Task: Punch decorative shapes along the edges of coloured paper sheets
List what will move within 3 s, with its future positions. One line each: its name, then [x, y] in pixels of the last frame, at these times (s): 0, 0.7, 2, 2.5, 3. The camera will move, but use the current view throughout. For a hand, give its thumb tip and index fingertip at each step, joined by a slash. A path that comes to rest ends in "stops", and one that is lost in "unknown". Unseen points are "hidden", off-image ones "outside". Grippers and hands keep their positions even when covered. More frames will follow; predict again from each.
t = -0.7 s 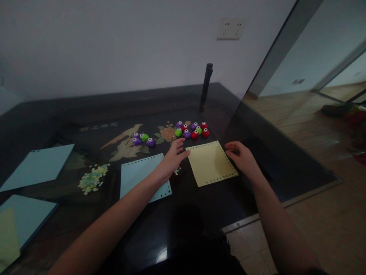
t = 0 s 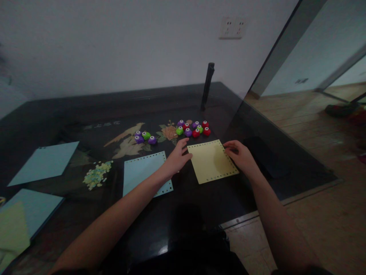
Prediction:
light blue paper sheet with punched edges: [145, 173] [145, 173] [146, 177] [135, 161] [138, 154]
left hand: [192, 155]/[191, 138] [128, 162]/[131, 154] [127, 165]/[128, 162] [113, 153]/[111, 154] [132, 165]/[131, 174]
right hand: [225, 151]/[224, 147] [184, 154]/[179, 151] [163, 162]/[156, 151] [154, 162]/[152, 158] [156, 155]/[156, 153]

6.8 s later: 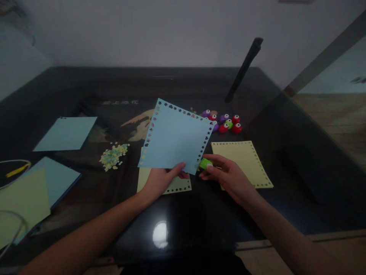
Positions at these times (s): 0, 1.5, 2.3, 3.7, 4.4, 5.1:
light blue paper sheet with punched edges: [176, 138] [181, 144] [181, 144] [181, 142] [182, 143] [184, 143]
green craft punch: [205, 163] [201, 171] [201, 171] stops
left hand: [185, 164]/[185, 175] [188, 170]/[188, 170] [189, 170]/[186, 178] [190, 170]/[189, 181] [190, 171]/[189, 182] [191, 174]/[187, 182]
right hand: [206, 167]/[203, 158] [197, 179]/[198, 168] [197, 179]/[199, 170] stops

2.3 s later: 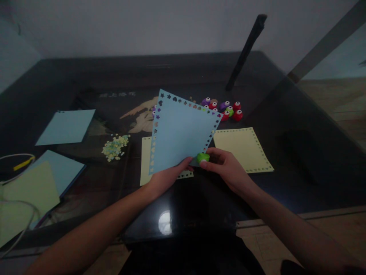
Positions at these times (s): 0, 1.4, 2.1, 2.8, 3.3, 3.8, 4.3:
light blue paper sheet with punched edges: [181, 132] [181, 130] [183, 131] [184, 131] [183, 133] [179, 131] [172, 128]
green craft punch: [202, 157] [202, 158] [203, 159] [204, 160] [204, 159] [203, 158] [211, 148]
right hand: [199, 165]/[200, 157] [198, 165]/[199, 156] [199, 165]/[200, 158] [201, 165]/[201, 158] [200, 164]/[201, 158] [199, 165]/[199, 154] [212, 149]/[206, 144]

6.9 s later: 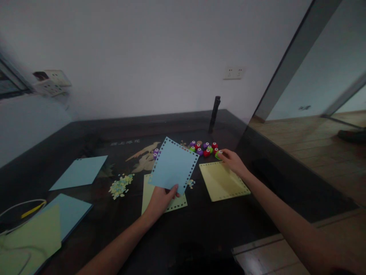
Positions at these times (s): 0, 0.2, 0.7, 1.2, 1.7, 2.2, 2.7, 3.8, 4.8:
light blue paper sheet with punched edges: [174, 166] [174, 166] [176, 166] [180, 166] [191, 170] [209, 164] [225, 177] stops
green craft punch: [218, 155] [214, 156] [208, 154] [203, 152] stops
left hand: [178, 185]/[176, 194] [178, 185]/[177, 193] [179, 186]/[177, 194] [178, 185]/[177, 188] [180, 183]/[179, 186] [193, 174]/[189, 168] [211, 186]/[212, 186] [212, 181]/[209, 167] [197, 186]/[198, 169]
right hand: [217, 155]/[217, 154] [212, 157]/[212, 156] [201, 157]/[201, 154] [203, 152]/[202, 148] [203, 165]/[204, 162] [222, 162]/[222, 158] [235, 173]/[236, 165] [240, 172]/[239, 169] [239, 171]/[238, 170]

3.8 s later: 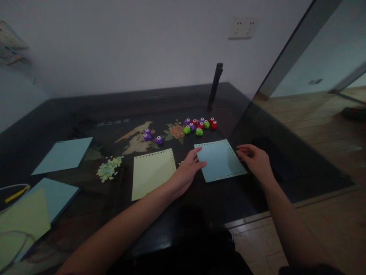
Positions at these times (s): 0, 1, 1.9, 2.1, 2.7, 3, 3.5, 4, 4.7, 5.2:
pale green paper sheet with punched edges: [154, 173] [154, 173] [154, 173] [154, 173] [153, 171] [151, 171] [166, 159] [171, 153] [191, 133] [193, 134]
left hand: [206, 162]/[204, 147] [189, 167]/[191, 150] [148, 170]/[145, 154] [148, 171]/[145, 153] [146, 168]/[143, 155] [144, 164]/[140, 145] [153, 166]/[158, 167] [157, 166]/[159, 172] [152, 160]/[156, 157] [156, 143]/[160, 133]
right hand: [238, 151]/[237, 148] [237, 150]/[236, 149] [169, 160]/[167, 149] [170, 161]/[167, 150] [167, 159]/[168, 154] [166, 157]/[165, 155] [184, 149]/[185, 145] [182, 170]/[179, 166] [193, 154]/[196, 158] [193, 152]/[194, 150]

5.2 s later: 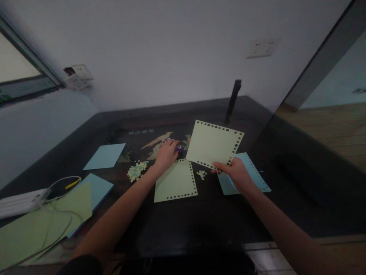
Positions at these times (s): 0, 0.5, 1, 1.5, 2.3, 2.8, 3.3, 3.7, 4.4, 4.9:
pale green paper sheet with punched edges: [213, 145] [213, 144] [214, 144] [215, 143] [214, 144] [214, 144] [215, 144] [219, 140] [222, 143] [221, 144]
purple craft punch: [169, 145] [169, 145] [169, 145] [169, 146] [169, 145] [169, 146] [176, 154] [185, 164] [193, 171] [193, 171]
left hand: [177, 151]/[181, 143] [180, 152]/[181, 148] [181, 153]/[181, 148] [172, 149]/[175, 142] [167, 149]/[167, 145] [171, 150]/[169, 145] unknown
right hand: [212, 163]/[213, 161] [214, 162]/[213, 160] [214, 162]/[213, 160] [214, 162]/[213, 159] [214, 162]/[214, 159] [214, 163]/[213, 160] [214, 162]/[214, 159] [217, 160]/[216, 157] [216, 164]/[215, 164] [213, 167]/[214, 170]

